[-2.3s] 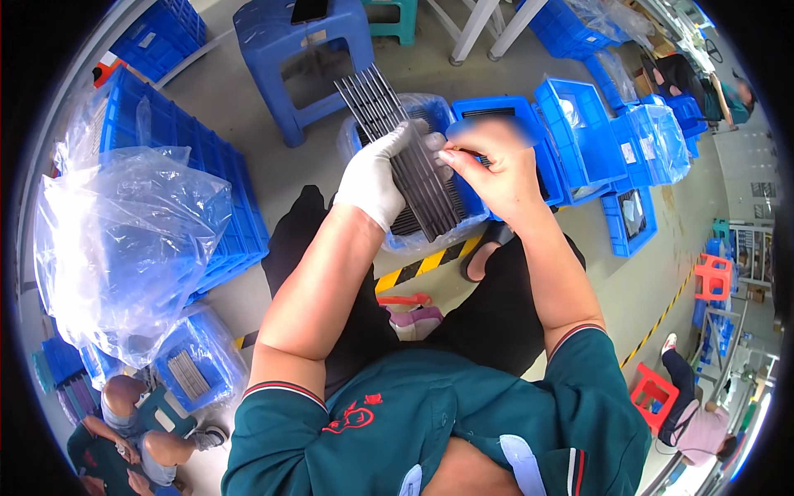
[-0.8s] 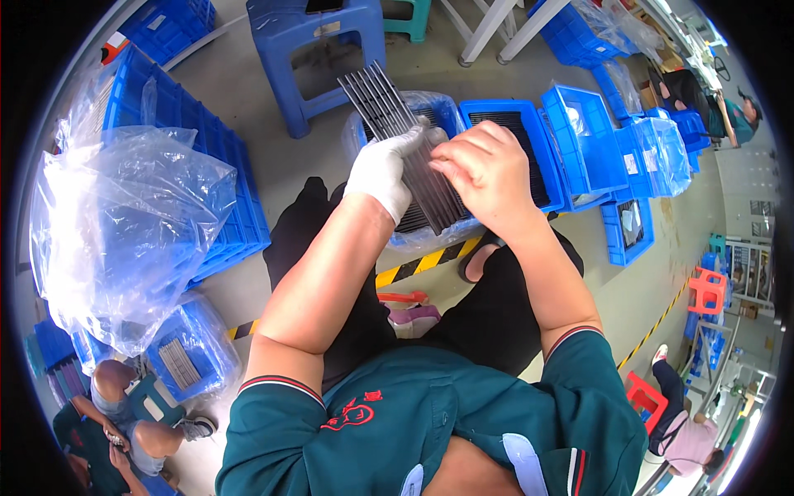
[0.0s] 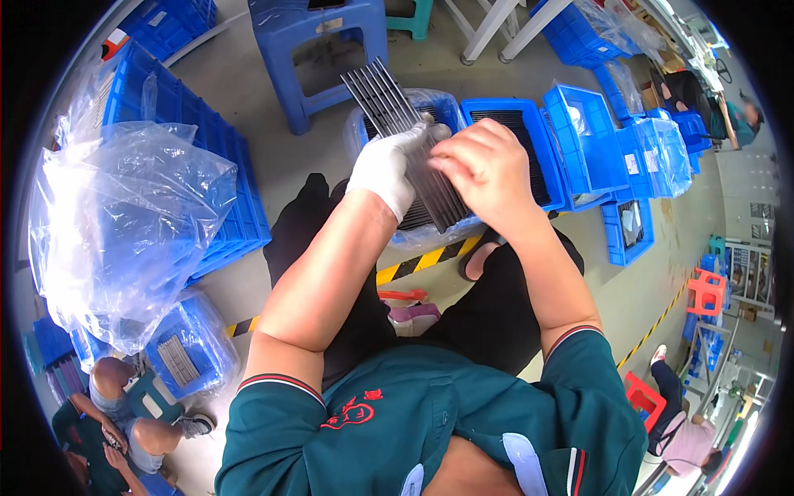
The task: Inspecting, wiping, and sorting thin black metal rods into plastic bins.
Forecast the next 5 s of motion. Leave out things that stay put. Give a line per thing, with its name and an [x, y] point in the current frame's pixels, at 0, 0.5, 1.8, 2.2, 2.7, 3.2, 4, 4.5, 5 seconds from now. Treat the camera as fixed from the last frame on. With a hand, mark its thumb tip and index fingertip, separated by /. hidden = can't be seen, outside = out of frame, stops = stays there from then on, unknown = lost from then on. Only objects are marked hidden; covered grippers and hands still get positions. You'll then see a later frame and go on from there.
bundle of thin black metal rods: [407, 146] [405, 145] [407, 140] [408, 142] [407, 141] [407, 141] [406, 140] [407, 136] [439, 179]
small thin metal pin tool: [431, 157] [433, 151] [422, 163] [428, 157] [427, 158] [426, 158] [425, 159] [419, 162] [511, 250]
left hand: [418, 121]/[431, 120] [416, 118]/[427, 114] [426, 119]/[436, 115] [425, 118]/[441, 112] [424, 115]/[435, 112] [422, 121]/[440, 113] [426, 119]/[444, 113] [428, 119]/[440, 115] [455, 174]/[457, 174]

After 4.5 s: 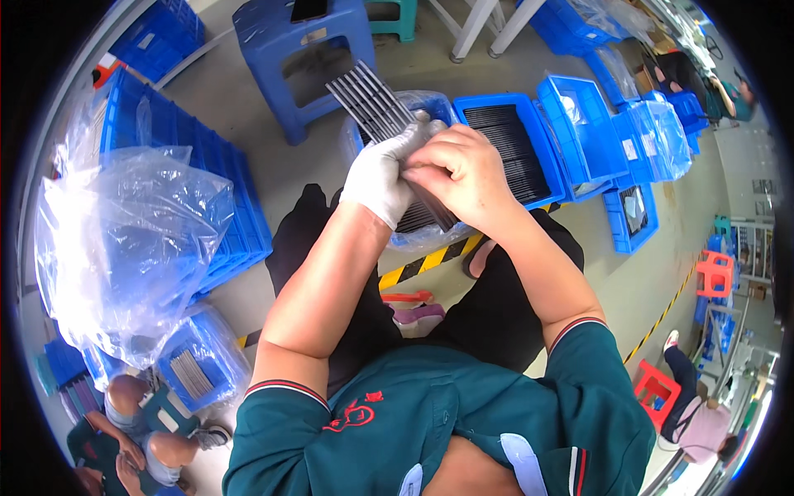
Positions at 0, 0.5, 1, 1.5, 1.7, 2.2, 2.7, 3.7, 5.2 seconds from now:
bundle of thin black metal rods: [395, 143] [433, 181] [479, 165] [485, 127] hidden hidden hidden hidden hidden
small thin metal pin tool: [407, 167] [506, 245] [575, 268] [603, 252] [599, 242] [595, 240] [595, 240] [594, 242] hidden
left hand: [413, 124]/[425, 118] [449, 174]/[451, 174] [491, 169]/[487, 170] [478, 130]/[475, 129] [487, 123]/[484, 119] [483, 134]/[483, 131] [480, 119]/[480, 118] [480, 118]/[479, 117] [462, 198]/[458, 182]
right hand: [415, 171]/[418, 163] [497, 251]/[504, 244] [572, 276]/[583, 260] [604, 254]/[604, 253] [603, 245]/[604, 242] [598, 244]/[599, 240] [598, 244]/[599, 239] [598, 246]/[598, 242] [589, 258]/[588, 255]

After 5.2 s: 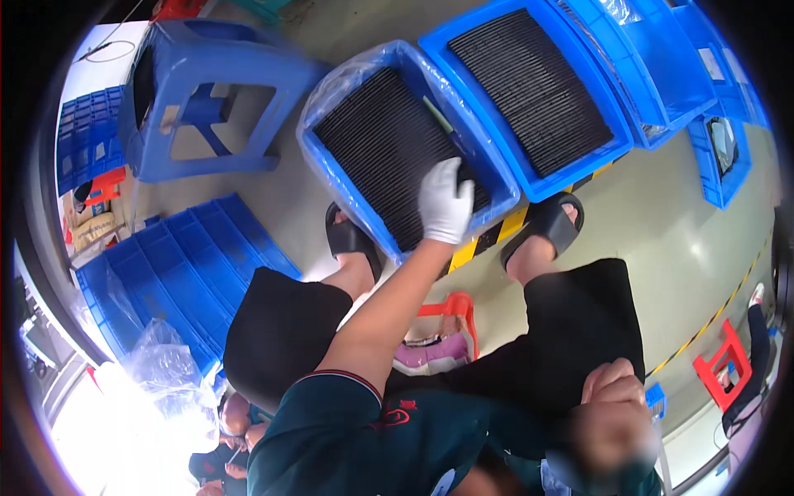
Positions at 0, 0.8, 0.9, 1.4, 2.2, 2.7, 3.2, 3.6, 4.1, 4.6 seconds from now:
bundle of thin black metal rods: hidden hidden hidden hidden [374, 129] [377, 153] [376, 303] [261, 319] [248, 372] [385, 382]
small thin metal pin tool: hidden [540, 424] [543, 423] [536, 424] [531, 423] [528, 410] [511, 325] [406, 290] [354, 333] [298, 356]
left hand: [467, 183]/[457, 161] [377, 157]/[367, 131] [380, 156]/[371, 130] [375, 149]/[367, 129] [370, 129]/[367, 128] [381, 140]/[392, 136] [362, 285]/[382, 263] [224, 303]/[222, 288] [245, 383]/[237, 354] [401, 409]/[426, 369]
right hand: [567, 446]/[583, 421] [533, 439]/[549, 413] [534, 439]/[550, 413] [527, 444]/[545, 415] [524, 441]/[541, 414] [526, 412]/[540, 404] [510, 330]/[513, 309] [432, 302]/[423, 282] [382, 350]/[371, 325] [324, 354]/[320, 353]

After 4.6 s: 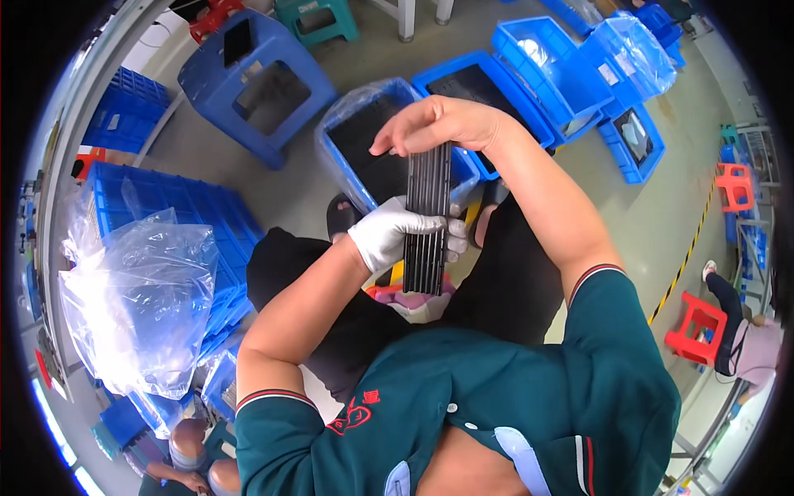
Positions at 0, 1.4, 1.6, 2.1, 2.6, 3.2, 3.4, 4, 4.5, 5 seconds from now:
bundle of thin black metal rods: [427, 213] [421, 200] [420, 200] [418, 200] [418, 202] [414, 198] [414, 198] stops
small thin metal pin tool: [382, 154] [373, 121] [373, 122] [376, 118] [373, 120] [379, 111] [381, 111] [382, 110] [373, 110] [374, 105]
left hand: [445, 221]/[454, 208] [433, 191]/[460, 179] [430, 191]/[458, 177] [430, 190]/[454, 178] [431, 192]/[454, 177] [427, 191]/[448, 175] [427, 189]/[448, 175] [426, 191]/[445, 175] stops
right hand: [408, 141]/[403, 144] [380, 114]/[375, 110] [378, 116]/[375, 112] [383, 113]/[381, 109] [377, 114]/[377, 110] [380, 108]/[381, 104] [384, 107]/[384, 105] [381, 108]/[383, 103] [379, 106]/[379, 103] [380, 101]/[380, 96]

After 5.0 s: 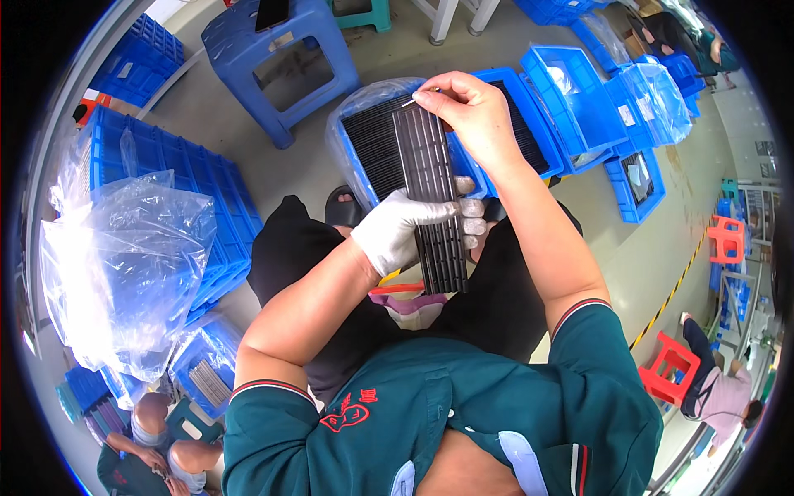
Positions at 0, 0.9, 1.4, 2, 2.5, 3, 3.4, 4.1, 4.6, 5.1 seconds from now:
bundle of thin black metal rods: [433, 201] [397, 173] [393, 168] [402, 164] stops
small thin metal pin tool: [413, 100] [408, 144] [397, 145] [401, 138] [408, 124] [392, 143] [400, 130] [399, 136] [396, 148] [394, 137]
left hand: [455, 204]/[467, 185] [416, 168]/[424, 154] [411, 165]/[416, 152] [418, 157]/[420, 149] [418, 155]/[426, 142] [413, 161]/[416, 149] [412, 153]/[421, 141] [412, 155]/[420, 141] stops
right hand: [420, 98]/[420, 93] [414, 145]/[420, 137] [402, 146]/[412, 140] [406, 141]/[415, 136] [411, 126]/[418, 121] [398, 144]/[407, 140] [402, 134]/[408, 125] [401, 140]/[407, 133] [403, 151]/[409, 140] [398, 141]/[403, 134]

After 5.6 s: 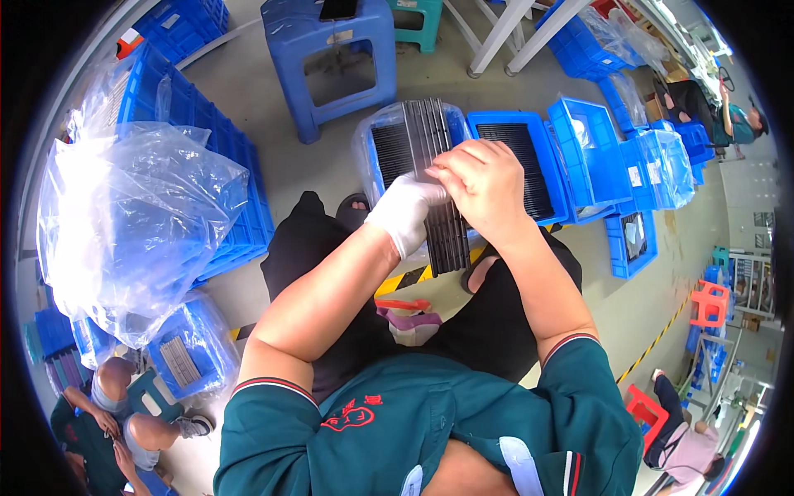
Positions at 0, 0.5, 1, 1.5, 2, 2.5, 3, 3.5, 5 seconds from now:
bundle of thin black metal rods: [439, 186] [439, 186] [441, 186] [440, 188] [440, 187] [443, 189] [416, 171] [401, 167] [405, 168]
small thin metal pin tool: [429, 169] [439, 159] [444, 157] [426, 171] [437, 161] [428, 172] [460, 154] [443, 165] [433, 167]
left hand: [450, 186]/[454, 178] [454, 181]/[459, 171] [456, 181]/[461, 168] [454, 185]/[459, 182] [454, 182]/[462, 168] [457, 189]/[466, 173] [429, 149]/[443, 143] [410, 136]/[421, 133] [412, 141]/[423, 138]
right hand: [436, 171]/[446, 169] [443, 163]/[448, 156] [447, 163]/[451, 156] [433, 174]/[438, 168] [442, 167]/[443, 155] [436, 176]/[435, 162] [468, 157]/[472, 150] [447, 171]/[454, 164] [436, 171]/[445, 166]

